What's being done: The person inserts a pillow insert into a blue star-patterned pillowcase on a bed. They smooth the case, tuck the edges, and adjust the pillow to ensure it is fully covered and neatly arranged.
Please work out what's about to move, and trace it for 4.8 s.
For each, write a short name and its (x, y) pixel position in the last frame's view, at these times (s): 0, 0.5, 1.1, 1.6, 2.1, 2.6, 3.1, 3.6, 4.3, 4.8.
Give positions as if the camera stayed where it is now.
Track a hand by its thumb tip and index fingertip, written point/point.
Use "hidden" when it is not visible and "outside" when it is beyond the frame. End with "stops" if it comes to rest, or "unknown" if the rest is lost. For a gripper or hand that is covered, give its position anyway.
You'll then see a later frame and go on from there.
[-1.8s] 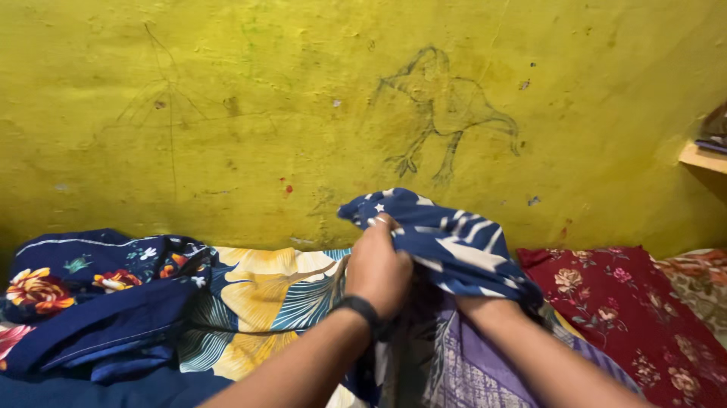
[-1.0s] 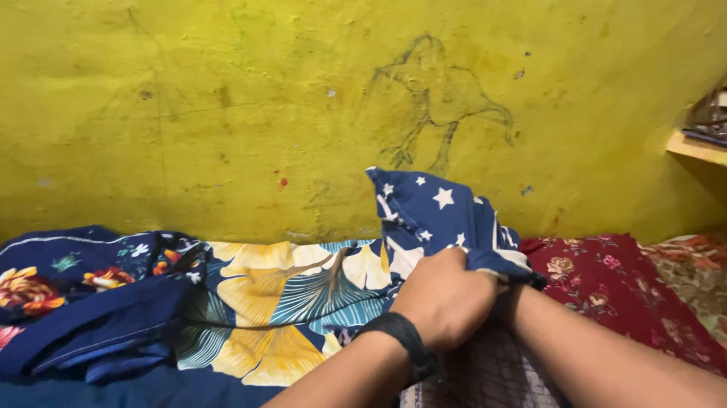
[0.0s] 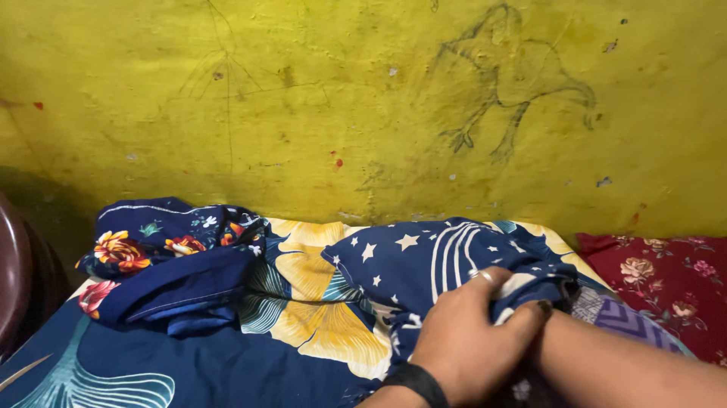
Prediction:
blue star-patterned pillowcase: (437, 272) (437, 260) (428, 258) (409, 208) (510, 182) (508, 253) (508, 245) (512, 251) (525, 276) (504, 275)
purple patterned pillow insert: (591, 340) (539, 380) (553, 372) (490, 362) (573, 372) (605, 406) (586, 393) (554, 404) outside outside
left hand: (538, 302)/(513, 278) (468, 260)/(465, 261) (439, 301)/(407, 277) (489, 225)/(467, 213) outside (526, 289)/(530, 271) (541, 249)/(540, 246) (571, 290)/(554, 287) (611, 361)/(557, 329) (568, 365)/(561, 325)
right hand: (435, 284)/(441, 277) (510, 308)/(503, 305) (552, 275)/(547, 313) (443, 282)/(436, 268) (568, 230)/(565, 238) (597, 315)/(586, 331) (549, 311)/(573, 312) (565, 321)/(560, 317) (593, 353)/(598, 354) (584, 380)/(606, 383)

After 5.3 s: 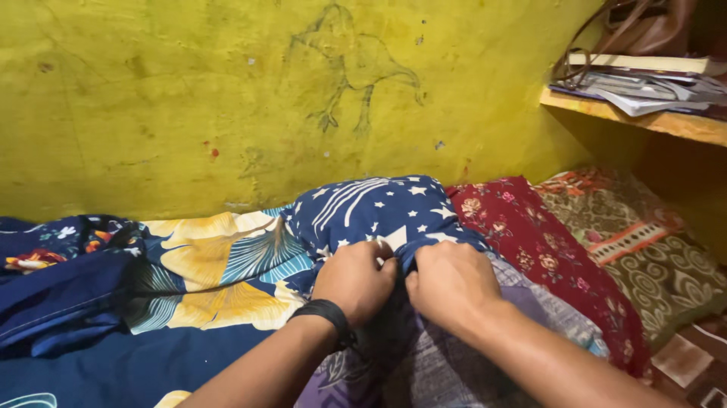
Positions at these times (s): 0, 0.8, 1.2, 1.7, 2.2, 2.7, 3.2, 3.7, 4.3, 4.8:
blue star-patterned pillowcase: (381, 221) (422, 225) (430, 212) (386, 178) (367, 222) (377, 212) (422, 203) (350, 219) (379, 215) (384, 223)
purple patterned pillow insert: (437, 351) (457, 330) (450, 313) (455, 258) (479, 247) (479, 269) (517, 195) (428, 236) (380, 305) (387, 331)
left hand: (390, 260)/(390, 256) (391, 262)/(376, 247) (399, 220)/(384, 214) (369, 191)/(347, 180) (368, 265)/(358, 270) (426, 232)/(379, 232) (442, 155)/(432, 178) (341, 156)/(345, 137) (255, 282)/(241, 278) (339, 279)/(317, 251)
right hand: (410, 275)/(431, 274) (407, 307)/(436, 270) (438, 250)/(443, 246) (496, 166)/(492, 182) (517, 157)/(522, 163) (488, 215)/(503, 194) (490, 142)/(515, 92) (424, 206)/(429, 140) (339, 367)/(318, 292) (429, 255)/(427, 247)

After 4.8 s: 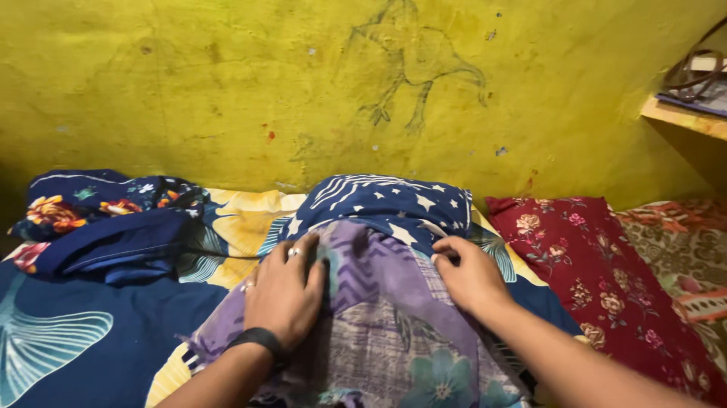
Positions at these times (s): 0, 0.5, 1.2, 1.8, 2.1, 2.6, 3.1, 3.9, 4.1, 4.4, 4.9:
blue star-patterned pillowcase: (392, 215) (382, 208) (387, 226) (388, 228) (397, 230) (384, 239) (385, 239) (449, 277) (462, 272) (427, 232) (392, 215)
purple patterned pillow insert: (369, 323) (349, 319) (329, 314) (327, 326) (340, 331) (333, 326) (324, 331) (349, 262) (349, 263) (332, 276) (330, 294)
left hand: (324, 260)/(313, 229) (423, 333)/(398, 266) (405, 318)/(385, 272) (402, 317)/(400, 284) (345, 270)/(351, 262) (359, 283)/(347, 266) (427, 360)/(425, 319) (407, 205)/(393, 197) (404, 195)/(386, 190) (403, 211)/(388, 210) (431, 248)/(422, 251)
right hand: (440, 259)/(442, 251) (407, 246)/(409, 234) (396, 299)/(410, 285) (334, 317)/(319, 311) (378, 313)/(359, 267) (435, 337)/(447, 325) (438, 339)/(433, 332) (468, 189)/(460, 198) (468, 183)/(465, 187) (431, 203)/(434, 192) (503, 320)/(508, 290)

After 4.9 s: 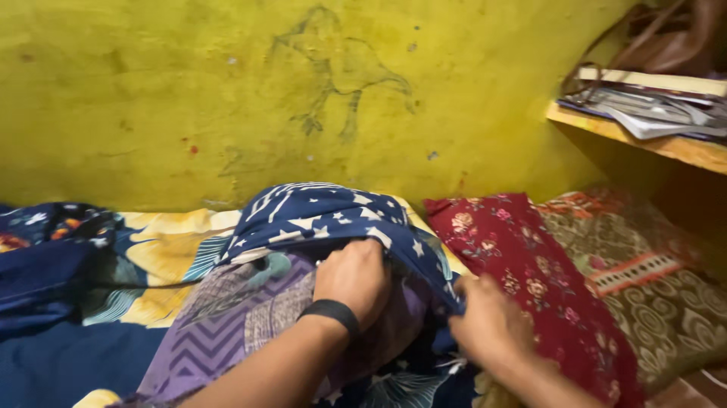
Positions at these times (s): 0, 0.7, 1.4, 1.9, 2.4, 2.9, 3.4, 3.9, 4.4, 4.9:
blue star-patterned pillowcase: (341, 232) (343, 263) (369, 271) (388, 271) (370, 241) (395, 267) (360, 250) (357, 249) (281, 265) (305, 272)
purple patterned pillow insert: (284, 323) (286, 354) (304, 373) (311, 359) (298, 327) (283, 328) (290, 348) (179, 296) (137, 312) (153, 324)
left hand: (381, 261)/(374, 265) (445, 372)/(421, 359) (465, 364)/(457, 363) (471, 350)/(442, 357) (486, 262)/(458, 259) (448, 237)/(440, 257) (411, 317)/(401, 335) (338, 218)/(343, 231) (295, 267)/(300, 277) (318, 285)/(316, 295)
right hand: (456, 321)/(457, 291) (470, 392)/outside (491, 386)/(509, 393) (510, 377)/(531, 386) (483, 260)/(447, 240) (458, 262)/(448, 259) (447, 248)/(444, 249) (389, 196)/(361, 186) (315, 276)/(321, 294) (338, 263)/(338, 279)

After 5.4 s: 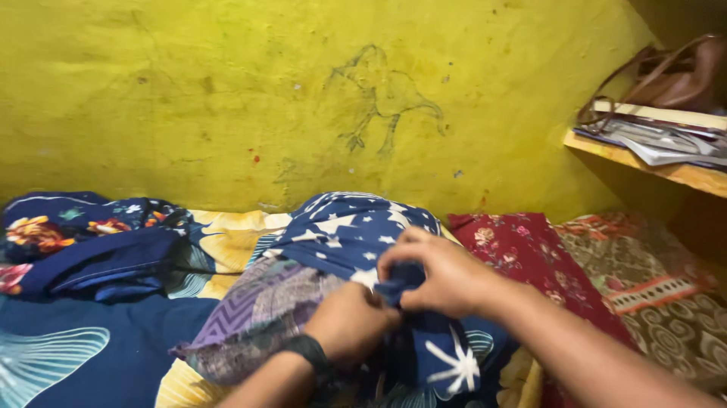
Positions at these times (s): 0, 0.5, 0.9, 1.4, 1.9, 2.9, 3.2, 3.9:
blue star-patterned pillowcase: (375, 255) (382, 270) (387, 278) (388, 286) (373, 269) (311, 252) (331, 262) (367, 276)
purple patterned pillow insert: (278, 317) (311, 342) (312, 321) (324, 315) (328, 325) (352, 317) (336, 310) (298, 295)
left hand: (396, 319)/(384, 326) outside (349, 395)/(343, 382) (380, 389)/(376, 380) outside/(273, 385) (275, 311)/(268, 306) (287, 314)/(287, 308) (269, 341)/(254, 335)
right hand: (404, 304)/(385, 277) (434, 382)/(422, 338) (425, 342)/(423, 304) (396, 356)/(396, 350) (419, 368)/(428, 347) (294, 294)/(285, 286) (293, 302)/(282, 291) (303, 339)/(323, 343)

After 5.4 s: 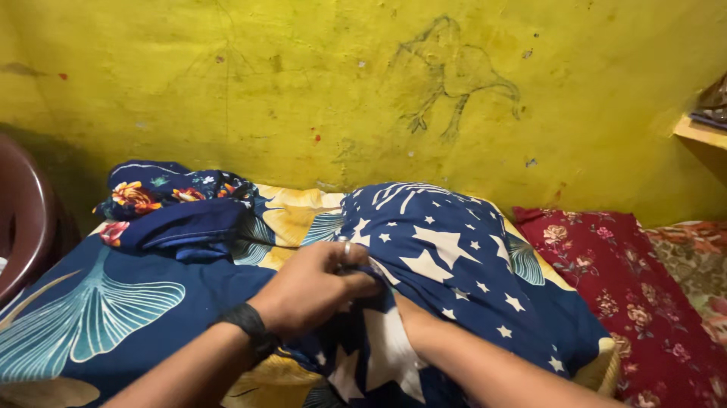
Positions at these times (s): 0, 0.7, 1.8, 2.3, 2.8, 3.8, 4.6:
blue star-patterned pillowcase: (437, 283) (424, 280) (428, 291) (435, 297) (452, 289) (435, 298) (430, 300)
purple patterned pillow insert: hidden (382, 257) (332, 295) (365, 303) (423, 315) hidden hidden
left hand: (372, 286)/(366, 286) (354, 264)/(356, 249) (378, 330)/(385, 303) (330, 327)/(313, 310) (363, 301)/(358, 290) (364, 350)/(355, 350) (352, 383)/(360, 371)
right hand: (344, 328)/(332, 317) (418, 273)/(427, 272) (404, 347)/(415, 343) (472, 344)/(478, 337) (437, 306)/(445, 289) (378, 347)/(367, 302) (402, 404)/(395, 369)

